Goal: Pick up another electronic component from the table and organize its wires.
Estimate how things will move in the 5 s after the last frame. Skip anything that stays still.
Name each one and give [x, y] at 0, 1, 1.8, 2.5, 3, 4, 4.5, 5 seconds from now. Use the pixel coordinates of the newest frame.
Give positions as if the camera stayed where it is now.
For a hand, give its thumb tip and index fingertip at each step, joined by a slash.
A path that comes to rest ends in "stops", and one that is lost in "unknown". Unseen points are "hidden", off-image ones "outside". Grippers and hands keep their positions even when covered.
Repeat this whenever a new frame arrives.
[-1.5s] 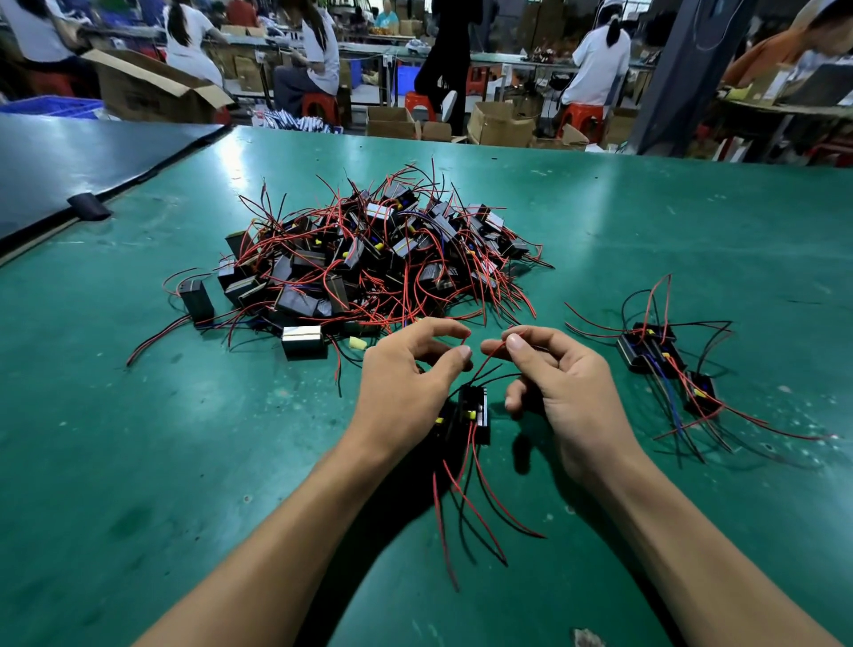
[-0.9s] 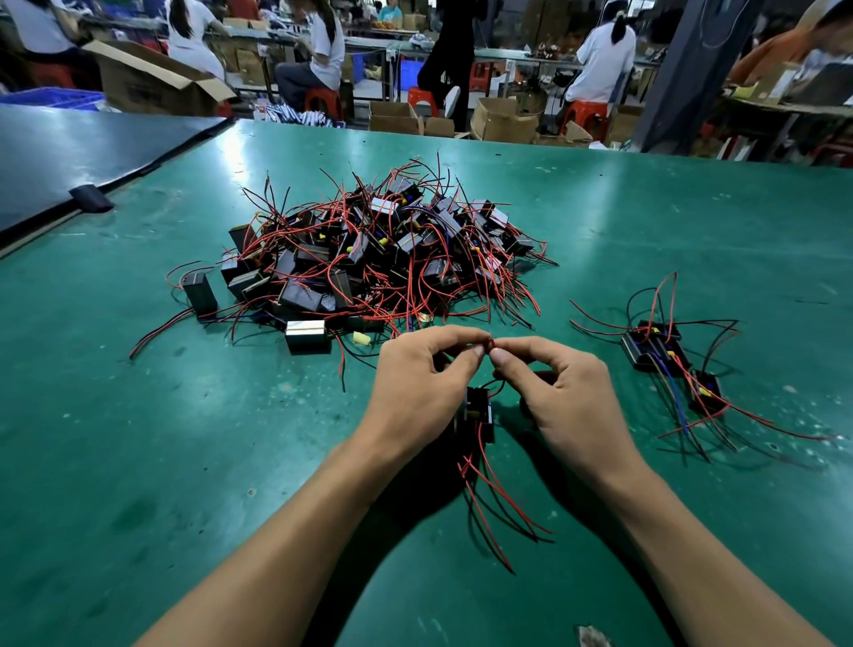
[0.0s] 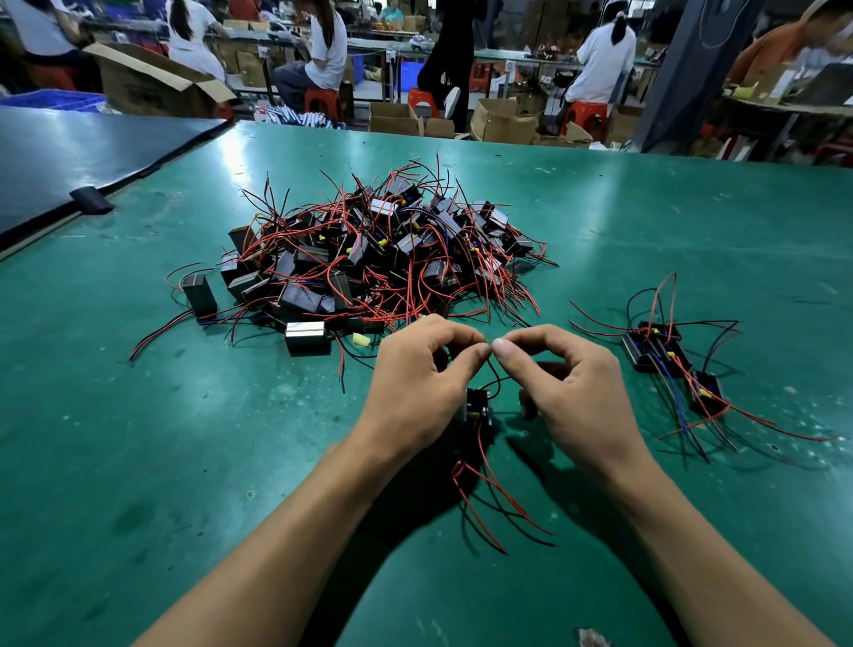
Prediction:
left hand: [485, 345]/[484, 346] [489, 360]/[484, 357] [483, 369]/[482, 377] [481, 366]/[481, 371] [483, 373]/[485, 378] [432, 315]/[446, 323] [463, 367]/[471, 358] [476, 366]/[480, 363]
right hand: [496, 344]/[499, 347] [491, 356]/[493, 346] [496, 365]/[499, 373] [500, 369]/[494, 358] [491, 375]/[492, 371] [568, 311]/[559, 327] [542, 393]/[542, 386] [526, 335]/[508, 345]

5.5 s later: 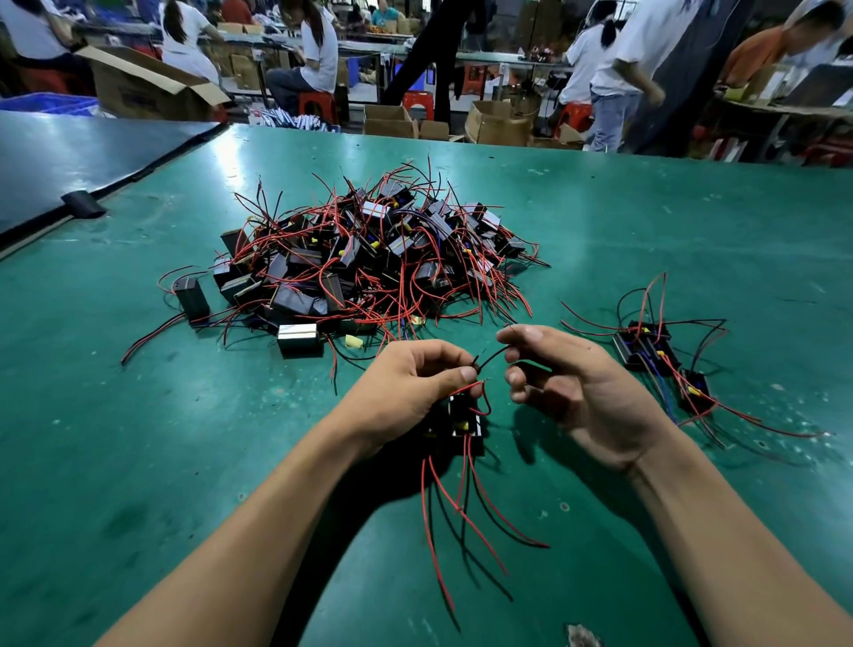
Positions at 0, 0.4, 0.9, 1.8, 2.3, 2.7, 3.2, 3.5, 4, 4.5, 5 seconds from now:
black wired module with yellow part: [465, 416] [469, 437] [483, 436] [491, 452] [488, 453] [487, 455] [484, 452] [483, 454] [480, 456] [461, 456] [458, 463]
left hand: [470, 375]/[474, 375] [480, 388]/[486, 389] [478, 373]/[478, 372] [478, 368]/[487, 363] [474, 364]/[484, 365] [484, 373]/[482, 368] [474, 367]/[476, 365] [474, 374]/[477, 369] [473, 362]/[478, 370] [465, 365]/[475, 376] [473, 377]/[475, 385]
right hand: [521, 338]/[497, 338] [518, 337]/[510, 328] [520, 331]/[491, 331] [487, 359]/[489, 360] [487, 357]/[488, 356] [489, 358]/[486, 357] [485, 365]/[483, 359] [488, 362]/[486, 358] [485, 362]/[485, 357] [484, 371]/[476, 358] [478, 368]/[481, 376]

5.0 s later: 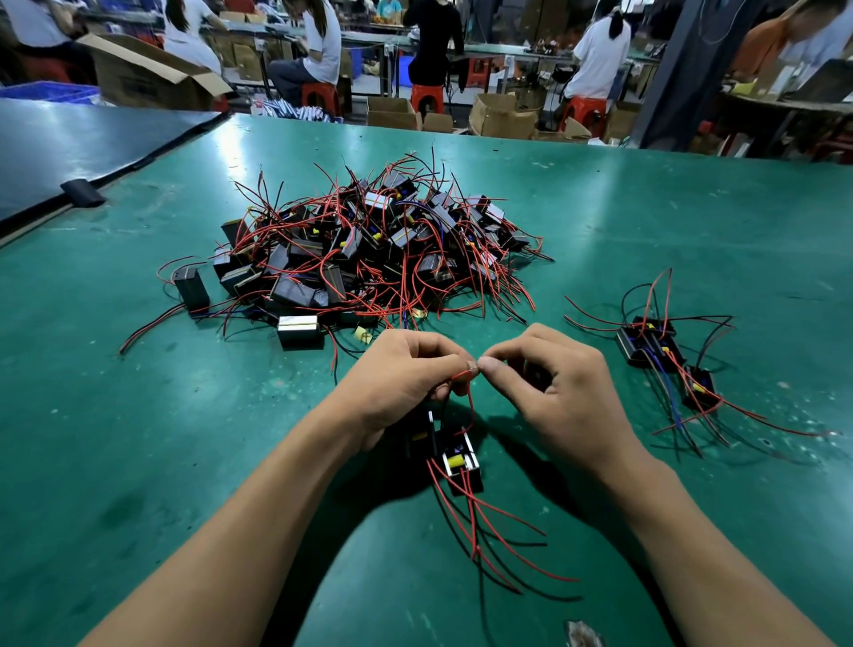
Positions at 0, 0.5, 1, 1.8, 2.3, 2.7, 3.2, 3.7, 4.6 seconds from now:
black wired module with yellow part: [458, 456] [458, 450] [456, 452] [456, 457] [455, 452] [455, 454] [458, 456] [480, 410] hidden
black wired module with yellow part: [421, 434] [421, 430] [420, 432] [420, 436] [419, 433] [417, 434] [422, 436] [460, 382] [543, 351]
left hand: [474, 370]/[477, 378] [467, 360]/[472, 369] [471, 365]/[475, 379] [472, 364]/[476, 370] [469, 361]/[477, 371] [471, 363]/[475, 373] [475, 358]/[478, 367] [440, 333]/[453, 348] [429, 342]/[438, 353]
right hand: [480, 361]/[483, 369] [503, 335]/[490, 352] [483, 376]/[479, 353] [485, 354]/[480, 376] [481, 368]/[475, 358] [478, 365]/[475, 359] [481, 349]/[487, 362] [574, 296]/[575, 290] [552, 357]/[540, 345]

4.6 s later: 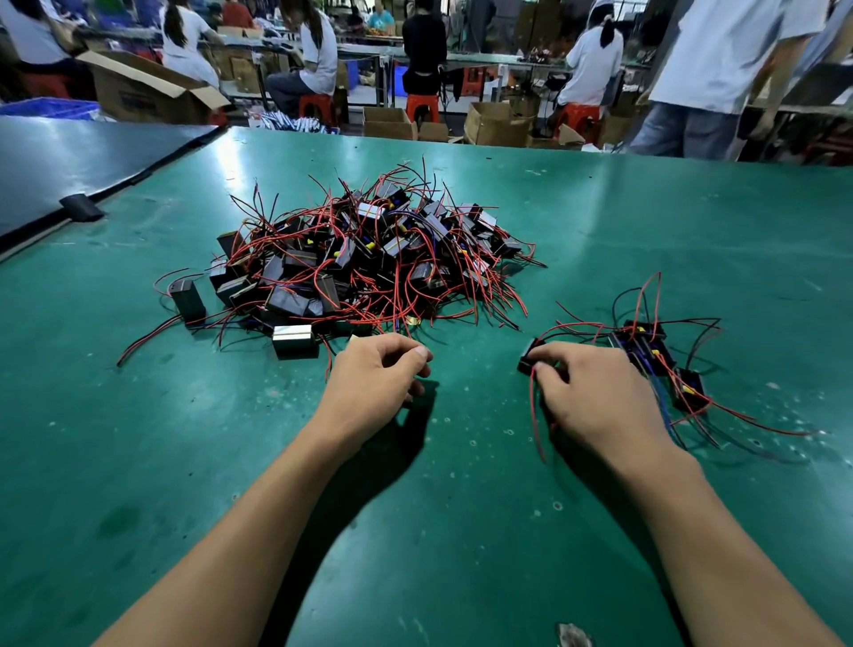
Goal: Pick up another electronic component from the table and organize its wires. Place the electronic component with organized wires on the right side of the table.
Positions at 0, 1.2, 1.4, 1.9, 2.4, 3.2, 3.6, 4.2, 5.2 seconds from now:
black wired module with yellow part: [534, 356] [616, 350] [630, 349] stops
black wired module with shiny side: [295, 341] [295, 341] [295, 341] [295, 341] [295, 341] [314, 344] [356, 350] [349, 349] [430, 378]
black module with red, blue and black wires: [329, 291] [329, 291] [329, 291] [329, 291] [329, 291] [329, 291] [331, 292] [349, 241] [486, 366]
left hand: [421, 349]/[431, 360] [452, 378]/[456, 382] [452, 375]/[456, 378] [449, 374]/[453, 378] [387, 328]/[386, 338] [329, 347]/[313, 333] [360, 351]/[345, 342] [363, 339]/[338, 333] [424, 389]/[428, 362]
right hand: [543, 361]/[531, 350] [570, 348]/[577, 364] [526, 353]/[529, 349] [549, 352]/[568, 345] [449, 373]/[448, 367] [369, 322]/[365, 319] [317, 303]/[333, 287] [357, 226]/[361, 223] [491, 385]/[480, 370]

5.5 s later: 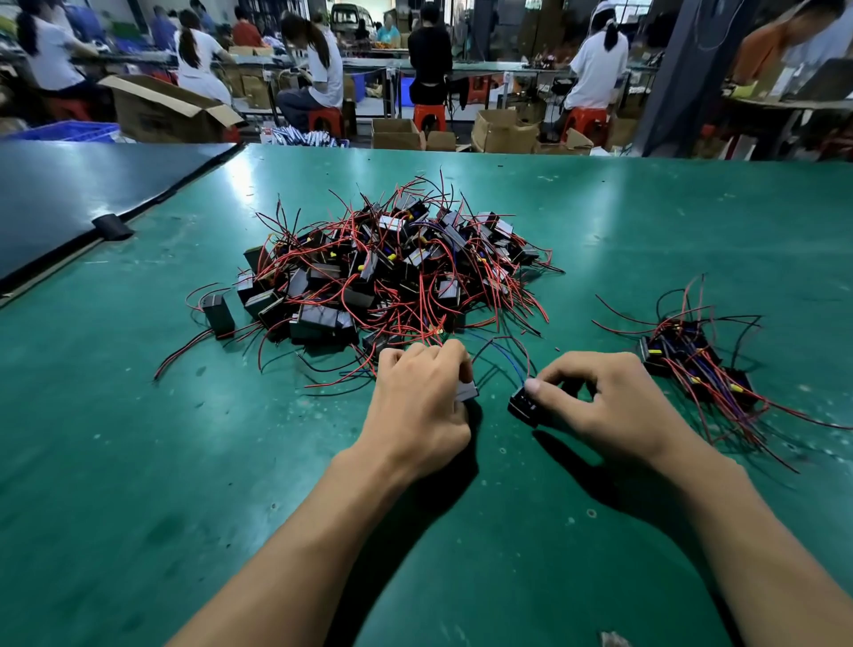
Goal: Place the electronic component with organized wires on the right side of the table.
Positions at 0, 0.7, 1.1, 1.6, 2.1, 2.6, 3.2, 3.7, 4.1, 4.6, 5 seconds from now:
black wired module with shiny side: [462, 391] [478, 400] [479, 406] [472, 400] [467, 395] [453, 384] [449, 407] [447, 409] [448, 411] [445, 429] hidden
black module with red, blue and black wires: [529, 406] [563, 407] [580, 406] [588, 407] [581, 402] [558, 397] [551, 393] [557, 407] [549, 400] [569, 424] [567, 424]
left hand: [450, 402]/[461, 378] [487, 409]/[484, 389] [499, 413]/[483, 399] [476, 405]/[483, 402] [502, 394]/[483, 375] [484, 376]/[461, 377] [460, 353]/[447, 373] [466, 363]/[450, 375] [461, 360]/[446, 375] [480, 395]/[463, 389] [482, 383]/[471, 375]
right hand: [527, 385]/[538, 401] [555, 388]/[545, 372] [576, 377]/[556, 357] [598, 328]/[577, 340] [554, 369]/[551, 353] [563, 370]/[547, 352] [527, 398]/[524, 381] [531, 379]/[541, 404] [535, 413]/[529, 398] [537, 403]/[558, 415] [519, 380]/[519, 359]

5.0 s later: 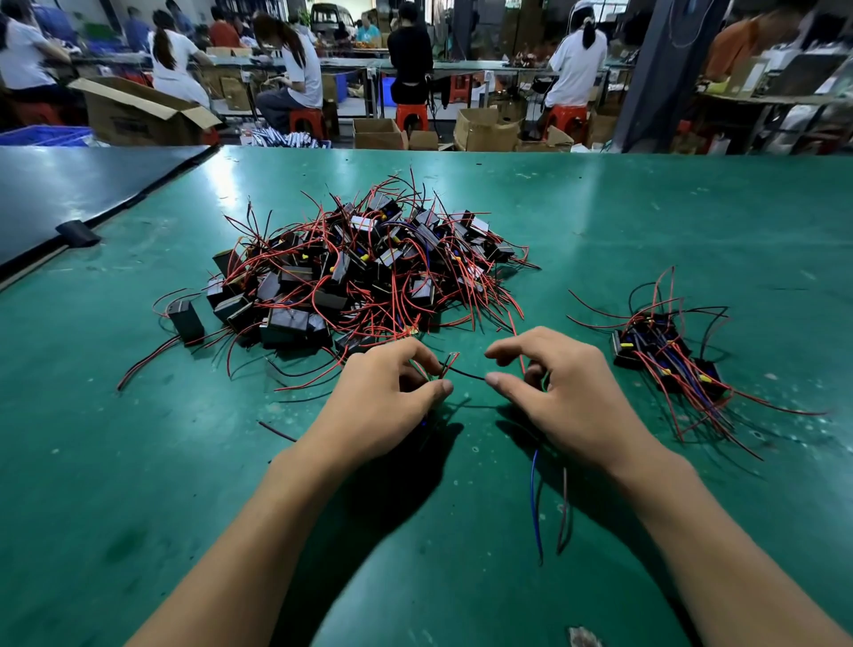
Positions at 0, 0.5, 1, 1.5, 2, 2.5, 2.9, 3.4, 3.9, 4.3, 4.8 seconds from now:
black module with red, blue and black wires: [533, 420] [532, 415] [523, 424] [516, 423] [514, 429] [516, 427] [518, 427] hidden hidden hidden [537, 437]
left hand: [450, 382]/[439, 375] [431, 369]/[433, 364] [452, 379]/[445, 377] [449, 353]/[447, 354] [453, 354]/[453, 346] [452, 351]/[455, 342] [459, 354]/[460, 345] [469, 370]/[470, 363] [462, 365]/[466, 356] [461, 372]/[466, 373] [467, 377]/[470, 369]
right hand: [487, 378]/[485, 357] [508, 362]/[495, 353] [476, 373]/[471, 360] [480, 363]/[478, 390] [471, 380]/[466, 390] [471, 381]/[466, 391] [472, 360]/[471, 348] [476, 351]/[479, 366] [472, 375]/[464, 362] [473, 379]/[463, 364] [480, 361]/[482, 374]

